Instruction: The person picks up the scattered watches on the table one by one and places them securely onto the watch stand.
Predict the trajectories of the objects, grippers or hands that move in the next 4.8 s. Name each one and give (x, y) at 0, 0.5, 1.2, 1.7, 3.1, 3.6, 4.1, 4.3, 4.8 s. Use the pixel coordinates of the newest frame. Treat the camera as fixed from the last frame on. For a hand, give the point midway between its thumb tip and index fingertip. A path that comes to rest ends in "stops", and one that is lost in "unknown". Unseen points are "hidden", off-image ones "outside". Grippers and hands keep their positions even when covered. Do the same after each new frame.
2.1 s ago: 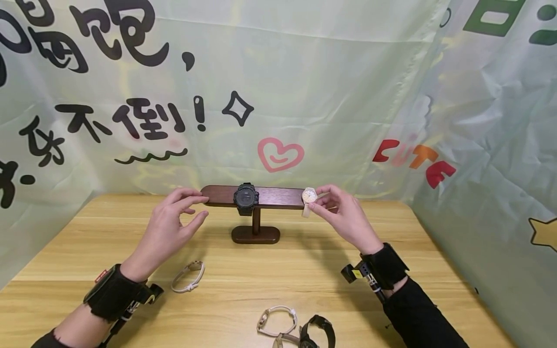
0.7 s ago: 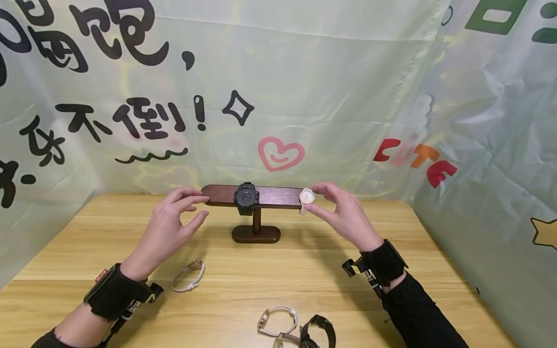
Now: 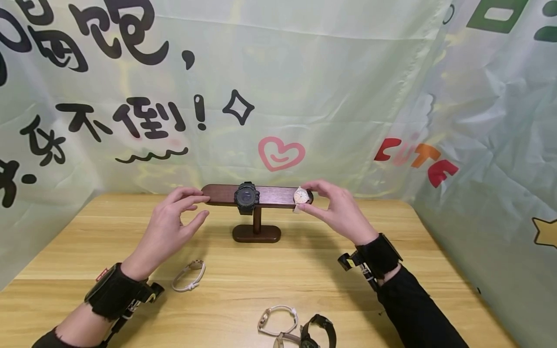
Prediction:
small watch with pale pink strap: (300, 197) (289, 197) (274, 196) (267, 196) stops
left hand: (211, 207) (212, 207) (212, 207) (212, 207) (213, 207) (222, 214) (243, 240) (247, 247) (250, 253)
right hand: (305, 199) (293, 199) (277, 198) (270, 198) (284, 231) (284, 269) (283, 298) (282, 306) (282, 309)

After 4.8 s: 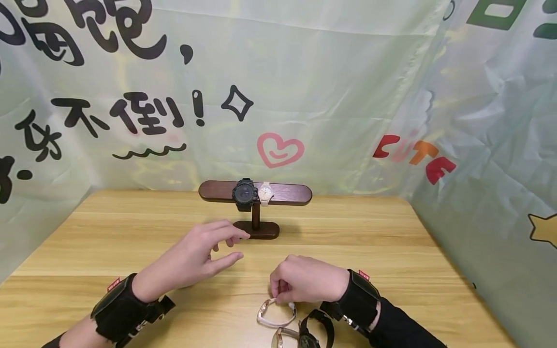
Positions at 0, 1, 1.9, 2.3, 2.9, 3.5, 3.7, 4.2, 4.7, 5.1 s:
small watch with white strap: (276, 313) (264, 268) (259, 252) (261, 254) (260, 252) (256, 251) (251, 244) (230, 219) (206, 200) (197, 192)
left hand: (249, 250) (254, 256) (261, 255) (265, 257) (266, 256) (261, 253) (257, 247) (234, 225) (210, 204) (202, 196)
right hand: (281, 305) (271, 261) (271, 244) (270, 243) (270, 243) (269, 243) (274, 237) (297, 210) (307, 200) (310, 197)

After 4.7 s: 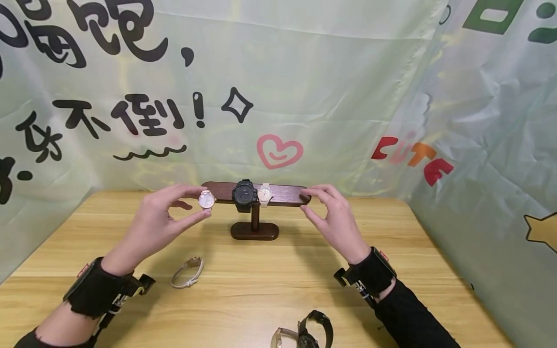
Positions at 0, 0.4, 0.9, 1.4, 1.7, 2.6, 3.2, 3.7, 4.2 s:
small watch with white strap: (206, 200) (197, 193) (193, 189) (196, 188) (201, 187) (210, 190) (219, 191) (224, 192) (225, 192)
left hand: (210, 205) (202, 197) (197, 193) (201, 192) (204, 191) (214, 193) (224, 194) (229, 194) (231, 194)

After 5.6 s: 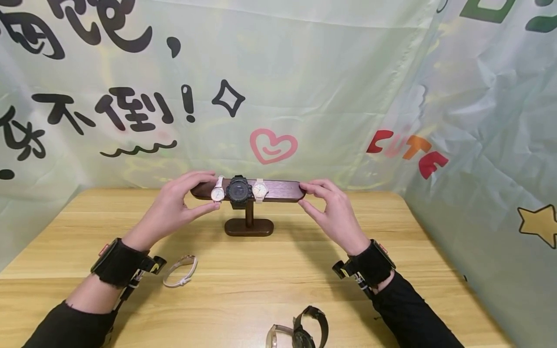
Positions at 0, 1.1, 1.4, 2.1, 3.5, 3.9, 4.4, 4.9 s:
left hand: (222, 195) (224, 193) (223, 192) (223, 186) (215, 194) (245, 248) (282, 322) (284, 340)
right hand: (304, 195) (304, 196) (304, 196) (304, 195) (304, 196) (302, 203) (295, 215) (291, 224)

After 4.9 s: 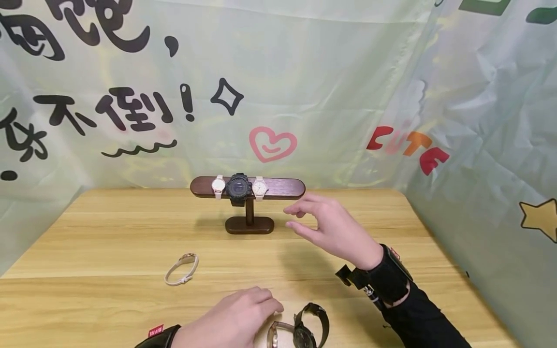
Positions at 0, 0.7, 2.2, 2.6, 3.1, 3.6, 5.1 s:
large white-dial watch with brown strap: (279, 334) (275, 334) (257, 303) (243, 271) (241, 259) (248, 261) (277, 229)
left hand: (284, 337) (280, 340) (265, 312) (251, 278) (251, 262) (258, 262) (232, 222)
right hand: (290, 221) (288, 226) (285, 229) (280, 235) (263, 246) (261, 251) (287, 221)

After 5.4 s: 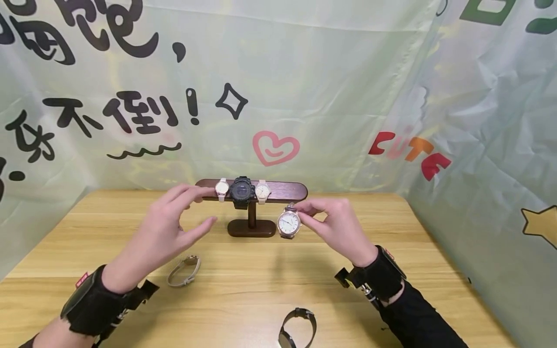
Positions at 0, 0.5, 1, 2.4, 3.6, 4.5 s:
large white-dial watch with brown strap: (289, 223) (302, 211) (312, 203) (305, 191) stops
left hand: (218, 206) (204, 195) stops
right hand: (299, 214) (312, 205) (322, 197) (315, 185) (312, 195) (306, 195)

